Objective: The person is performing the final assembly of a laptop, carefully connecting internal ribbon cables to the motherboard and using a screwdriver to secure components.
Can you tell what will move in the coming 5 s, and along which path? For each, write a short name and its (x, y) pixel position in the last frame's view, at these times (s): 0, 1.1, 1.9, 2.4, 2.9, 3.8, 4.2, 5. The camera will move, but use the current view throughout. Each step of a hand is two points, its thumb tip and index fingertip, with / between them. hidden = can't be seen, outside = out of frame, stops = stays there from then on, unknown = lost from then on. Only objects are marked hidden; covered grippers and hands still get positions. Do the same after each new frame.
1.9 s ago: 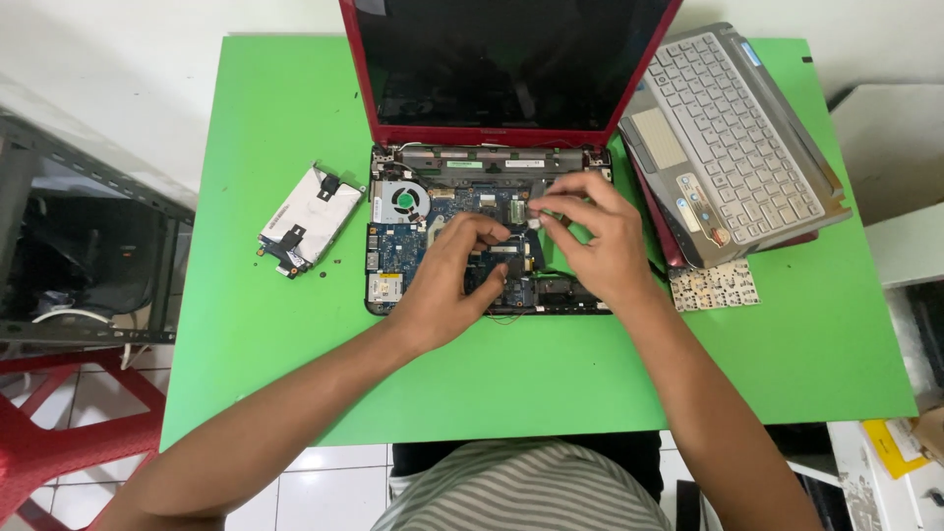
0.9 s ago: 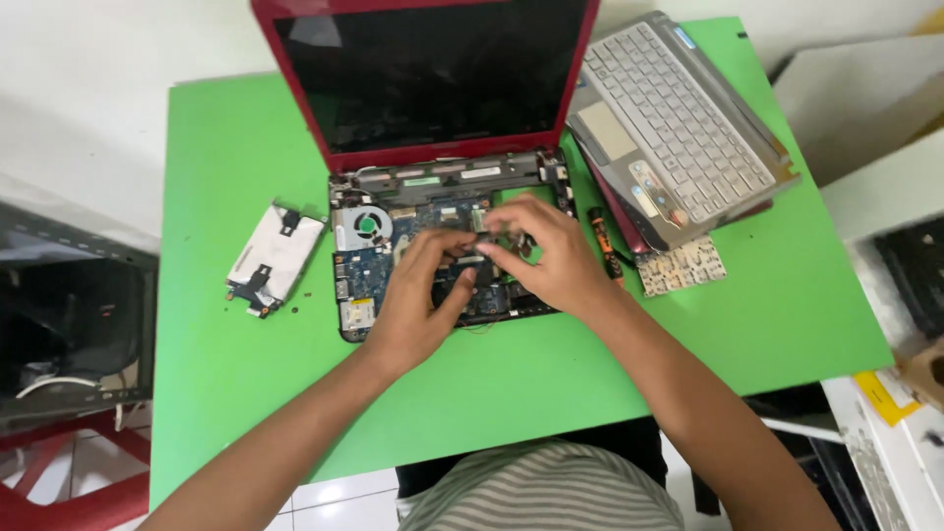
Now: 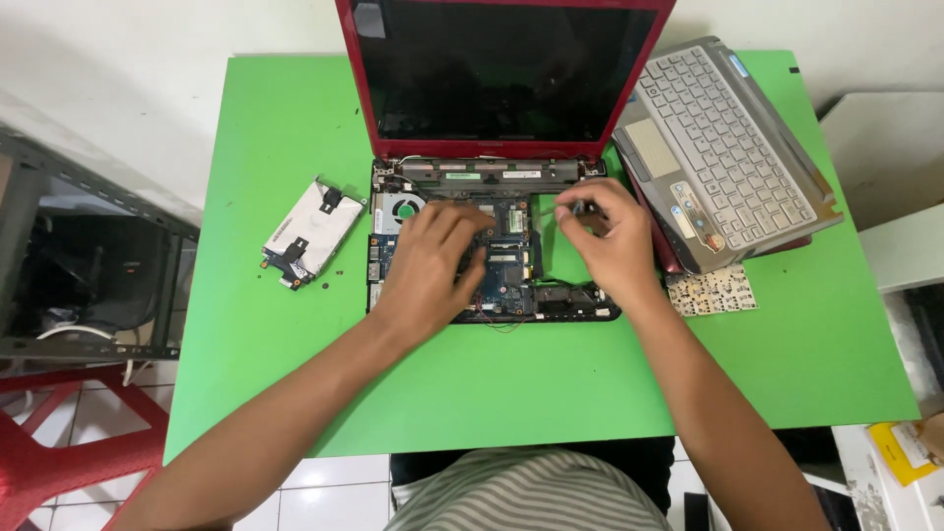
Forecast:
flat silver-white ribbon cable: (546, 218) (503, 288) (522, 180) (520, 183) (528, 189) (530, 219) (522, 218) (523, 208)
left hand: (478, 253)/(493, 229) (512, 301)/(496, 289) (513, 215)/(515, 167) (496, 214)/(506, 179) (500, 220)/(508, 208) (505, 222)/(513, 210) (524, 238)/(518, 215) (519, 229)/(510, 224)
right hand: (561, 213)/(559, 199) (512, 303)/(510, 283) (526, 210)/(529, 180) (533, 212)/(532, 197) (543, 221)/(526, 200) (546, 212)/(542, 216) (531, 213)/(527, 218) (538, 212)/(529, 180)

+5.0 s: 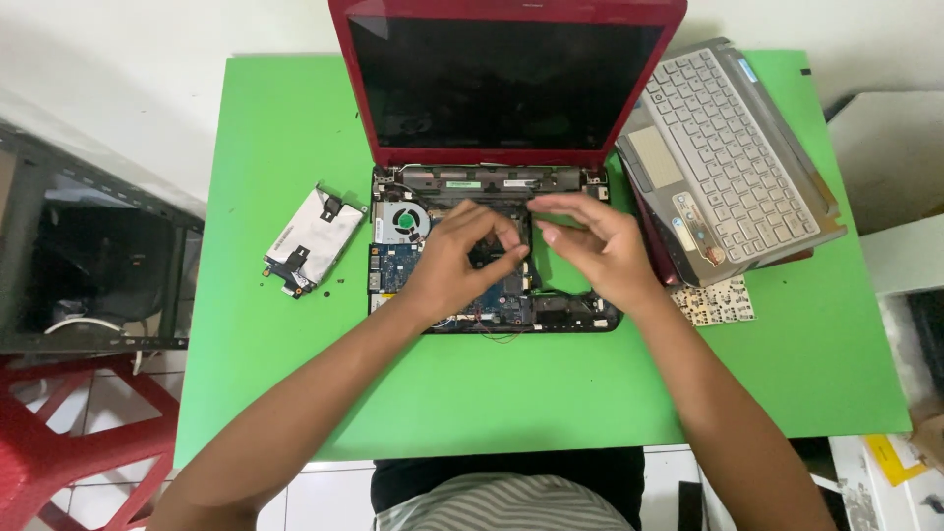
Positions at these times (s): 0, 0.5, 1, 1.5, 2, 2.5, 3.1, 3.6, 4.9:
flat silver-white ribbon cable: (528, 230) (528, 230) (540, 211) (535, 208) (531, 216) (535, 205) (529, 208) (528, 202) (537, 195)
left hand: (524, 252)/(514, 247) (505, 237)/(522, 222) (510, 250)/(528, 227) (501, 239)/(514, 215) (502, 241)/(515, 220) (503, 238)/(516, 222) (505, 241)/(518, 224) (506, 244)/(519, 239) (513, 248)/(532, 231)
right hand: (543, 235)/(535, 202) (543, 233)/(530, 212) (544, 237)/(551, 198) (542, 243)/(542, 230) (539, 252)/(540, 225) (541, 253)/(543, 219) (534, 250)/(538, 237) (544, 276)/(534, 237) (535, 280)/(544, 270)

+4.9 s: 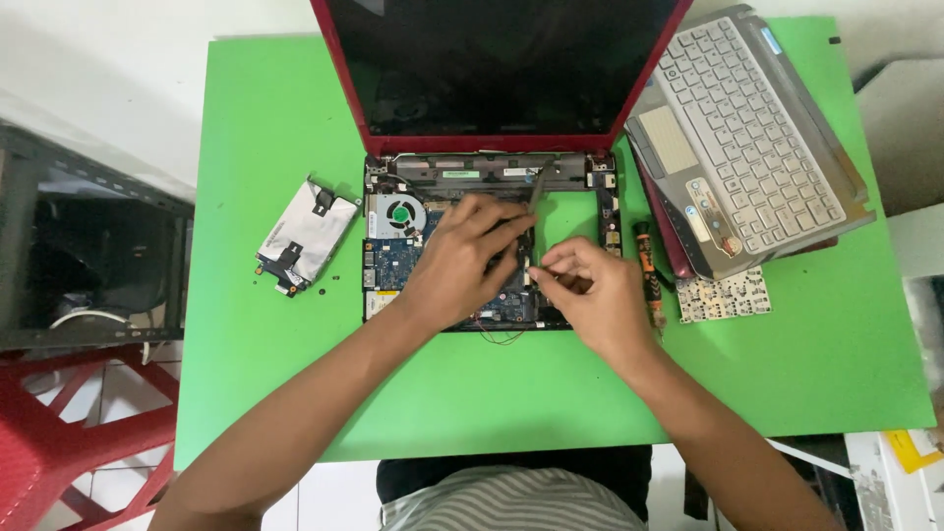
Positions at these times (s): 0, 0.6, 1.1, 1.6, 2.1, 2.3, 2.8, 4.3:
flat silver-white ribbon cable: (537, 189) (529, 191) (540, 224) (548, 200) (529, 198) stops
orange and black screwdriver: (649, 277) (649, 277) (649, 277) (649, 277) (649, 277) (649, 277) (649, 277) (711, 248)
left hand: (514, 243)/(534, 225) (511, 241)/(528, 220) (514, 256)/(540, 218) (502, 236)/(524, 205) (468, 209)/(469, 180) (502, 253)/(525, 232) (565, 327)/(559, 319) (499, 248)/(503, 237)
right hand: (537, 276)/(547, 265) (530, 270)/(538, 260) (546, 255)/(552, 230) (554, 236)/(564, 206) (564, 222)/(555, 200) (676, 189)/(664, 170) (685, 204)/(701, 179) (750, 190)/(725, 191)

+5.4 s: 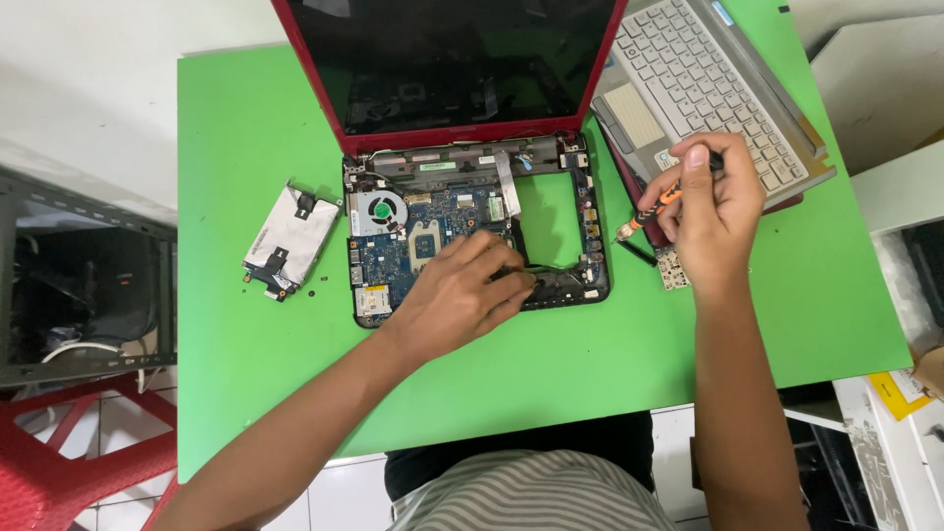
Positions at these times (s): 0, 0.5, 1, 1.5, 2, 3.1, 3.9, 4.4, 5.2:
orange and black screwdriver: (661, 202) (656, 203) (658, 204) (652, 205) (650, 204) (647, 207) (648, 204) (646, 188) (645, 191)
thin red and black wire with connector: (525, 280) (526, 287) (525, 286) (530, 286) (530, 286) (530, 288) (537, 286) (546, 277) (547, 272)
left hand: (532, 287)/(520, 288) (534, 296)/(522, 289) (538, 289)/(528, 283) (538, 287)/(531, 284) (539, 295)/(535, 286) (538, 294)/(531, 289) (536, 293)/(535, 293) (552, 280)/(548, 269) (551, 277)/(544, 276)
right hand: (707, 149)/(681, 150) (700, 151)/(676, 152) (697, 155)/(671, 156) (688, 157)/(662, 158) (686, 156)/(661, 159) (677, 159)/(654, 161) (675, 160)/(654, 159) (673, 150)/(661, 149) (673, 154)/(661, 153)

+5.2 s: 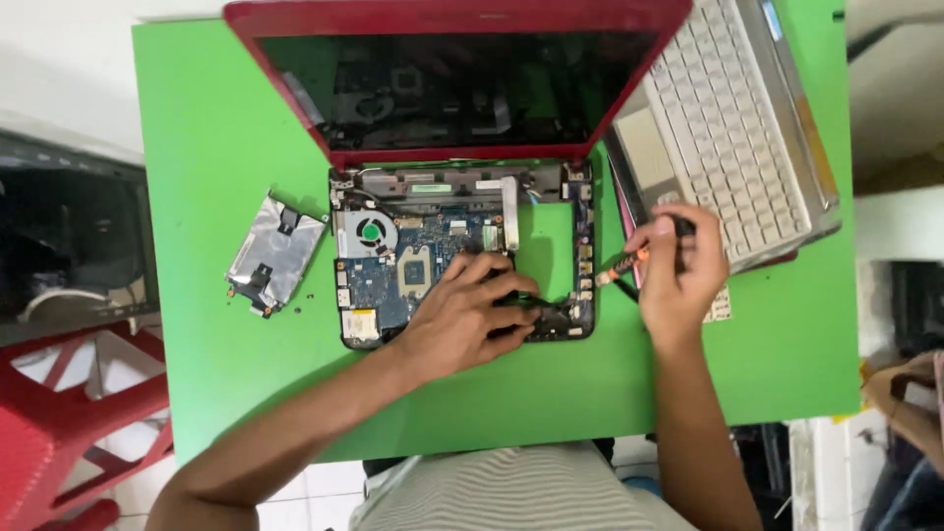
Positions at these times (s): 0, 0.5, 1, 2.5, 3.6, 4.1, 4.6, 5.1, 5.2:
orange and black screwdriver: (637, 254) (627, 274) stops
left hand: (533, 327)/(527, 325) (524, 332)/(519, 321) (524, 337)/(517, 334) (521, 340)/(526, 339) (526, 332)/(529, 326) (530, 336)/(528, 320) (529, 336)/(532, 321) (514, 324)/(531, 316) (516, 325)/(531, 315)
right hand: (672, 217)/(661, 211) (652, 230)/(642, 225) (650, 233)/(632, 230) (646, 230)/(631, 232) (644, 228)/(629, 232) (638, 230)/(626, 229) stops

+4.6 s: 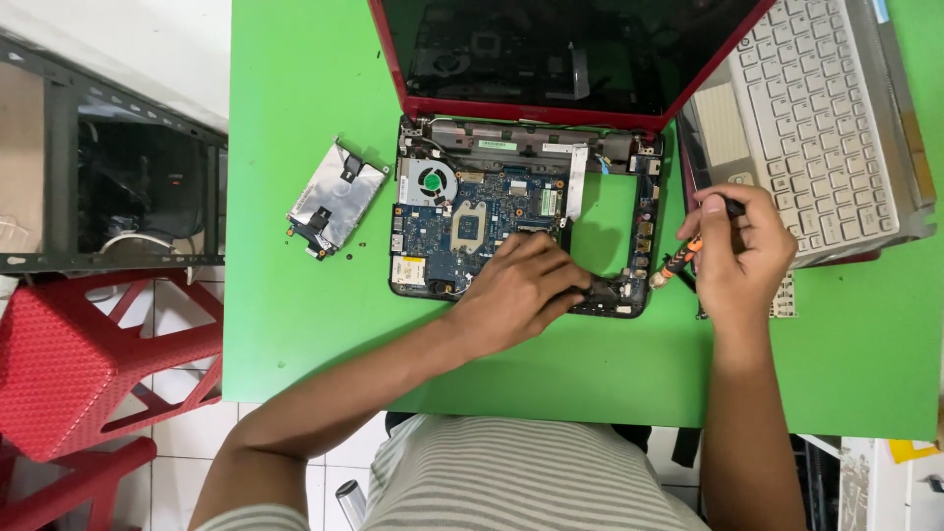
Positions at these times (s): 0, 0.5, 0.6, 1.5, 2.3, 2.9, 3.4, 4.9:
left hand: (581, 300)/(586, 285) (565, 287)/(586, 279) (568, 287)/(586, 277) (572, 291)/(566, 288) (561, 290)/(560, 286) (554, 294)/(561, 290) (566, 299)/(564, 284) (569, 303)/(561, 289)
right hand: (711, 197)/(697, 199) (708, 197)/(695, 200) (709, 199)/(695, 199) (657, 260)/(634, 253) (580, 307)/(582, 288) stops

